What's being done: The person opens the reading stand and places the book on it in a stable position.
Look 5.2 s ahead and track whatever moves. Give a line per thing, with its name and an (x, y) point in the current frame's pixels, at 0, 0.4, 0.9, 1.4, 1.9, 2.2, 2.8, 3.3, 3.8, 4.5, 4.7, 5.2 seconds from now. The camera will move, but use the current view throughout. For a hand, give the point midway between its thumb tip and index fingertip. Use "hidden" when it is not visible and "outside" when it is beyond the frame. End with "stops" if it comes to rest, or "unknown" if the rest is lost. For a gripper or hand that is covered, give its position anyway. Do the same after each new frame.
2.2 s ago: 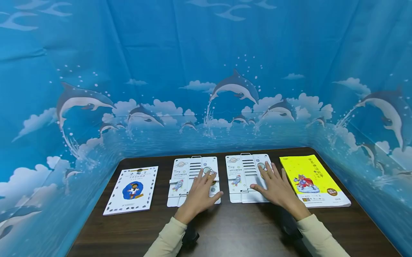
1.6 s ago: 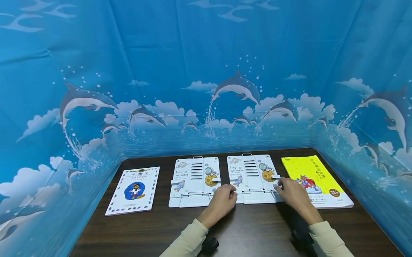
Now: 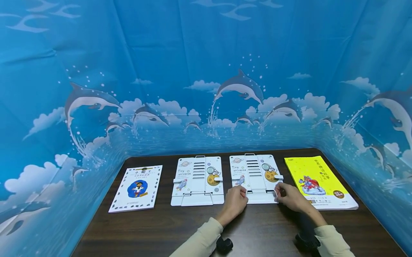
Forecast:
white folding reading stand with space cartoons: (255, 177) (255, 177) (256, 177) (256, 177) (256, 177) (256, 176) (256, 173) (258, 171) (259, 173) (253, 173) (248, 174) (239, 173)
left hand: (241, 197) (242, 198) (237, 187) (229, 173) (229, 175) (227, 174) (226, 165) (230, 162) (231, 162) (229, 153) (227, 150) (227, 146)
right hand: (270, 197) (271, 198) (272, 188) (278, 172) (275, 171) (276, 172) (277, 168) (279, 160) (282, 164) (274, 178) (265, 183) (243, 188)

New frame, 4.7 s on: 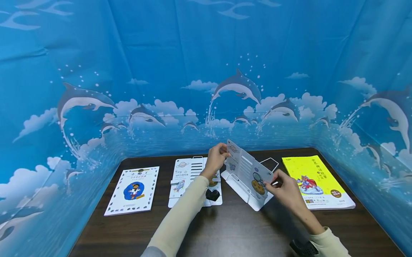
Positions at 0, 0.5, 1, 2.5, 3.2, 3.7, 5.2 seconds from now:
white folding reading stand with space cartoons: (246, 174) (237, 174) (236, 174) (238, 170) (239, 170) (242, 169) (249, 165)
left hand: (225, 151) (225, 146) (226, 145) (239, 178) (239, 186) (241, 186) (221, 156)
right hand: (264, 184) (241, 189) (235, 189) (245, 174) (232, 142) (236, 142) (267, 146)

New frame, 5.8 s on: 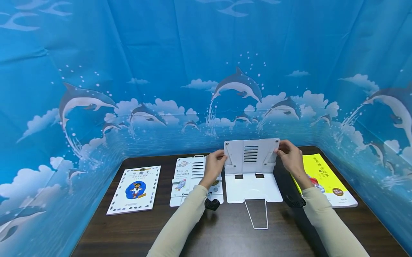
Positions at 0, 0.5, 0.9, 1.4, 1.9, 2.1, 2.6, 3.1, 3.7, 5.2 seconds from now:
white folding reading stand with space cartoons: (251, 164) (251, 164) (251, 163) (251, 164) (251, 164) (251, 164) (251, 164) (252, 166) (254, 170) (254, 174)
left hand: (223, 153) (223, 153) (223, 153) (223, 154) (222, 154) (222, 154) (223, 155) (224, 156) (225, 164) (225, 169)
right hand: (273, 147) (255, 187) (254, 230) (256, 229) (254, 212) (253, 199) (256, 186) (257, 189) (257, 189) (280, 163)

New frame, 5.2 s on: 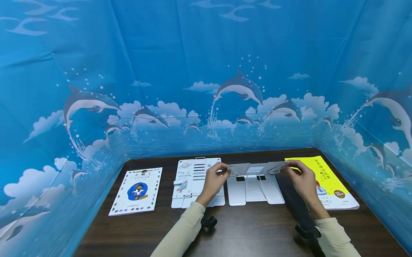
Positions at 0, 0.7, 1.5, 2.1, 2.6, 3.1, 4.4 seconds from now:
left hand: (226, 170) (230, 176) (244, 186) (262, 192) (268, 195) (254, 182) (238, 153)
right hand: (281, 164) (279, 155) (267, 146) (252, 143) (242, 146) (254, 147) (263, 188)

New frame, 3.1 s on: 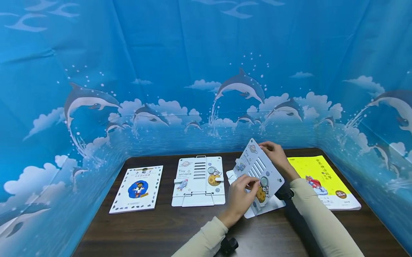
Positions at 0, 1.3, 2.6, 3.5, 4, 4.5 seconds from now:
white folding reading stand with space cartoons: (257, 173) (256, 175) (256, 172) (254, 159) stops
left hand: (255, 182) (239, 152) (232, 155) (227, 156) stops
right hand: (255, 146) (264, 187) (275, 181) (274, 155) stops

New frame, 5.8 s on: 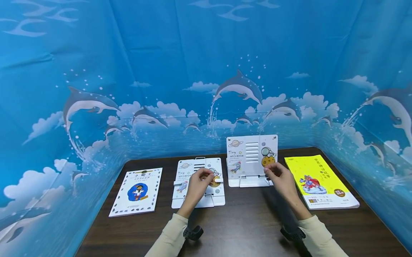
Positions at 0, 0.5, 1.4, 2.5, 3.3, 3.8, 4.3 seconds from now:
left hand: (208, 174) (193, 180) (178, 205) (178, 205) (169, 181) (170, 178) (170, 176)
right hand: (261, 169) (235, 179) (209, 202) (209, 203) (219, 178) (216, 179) (215, 178)

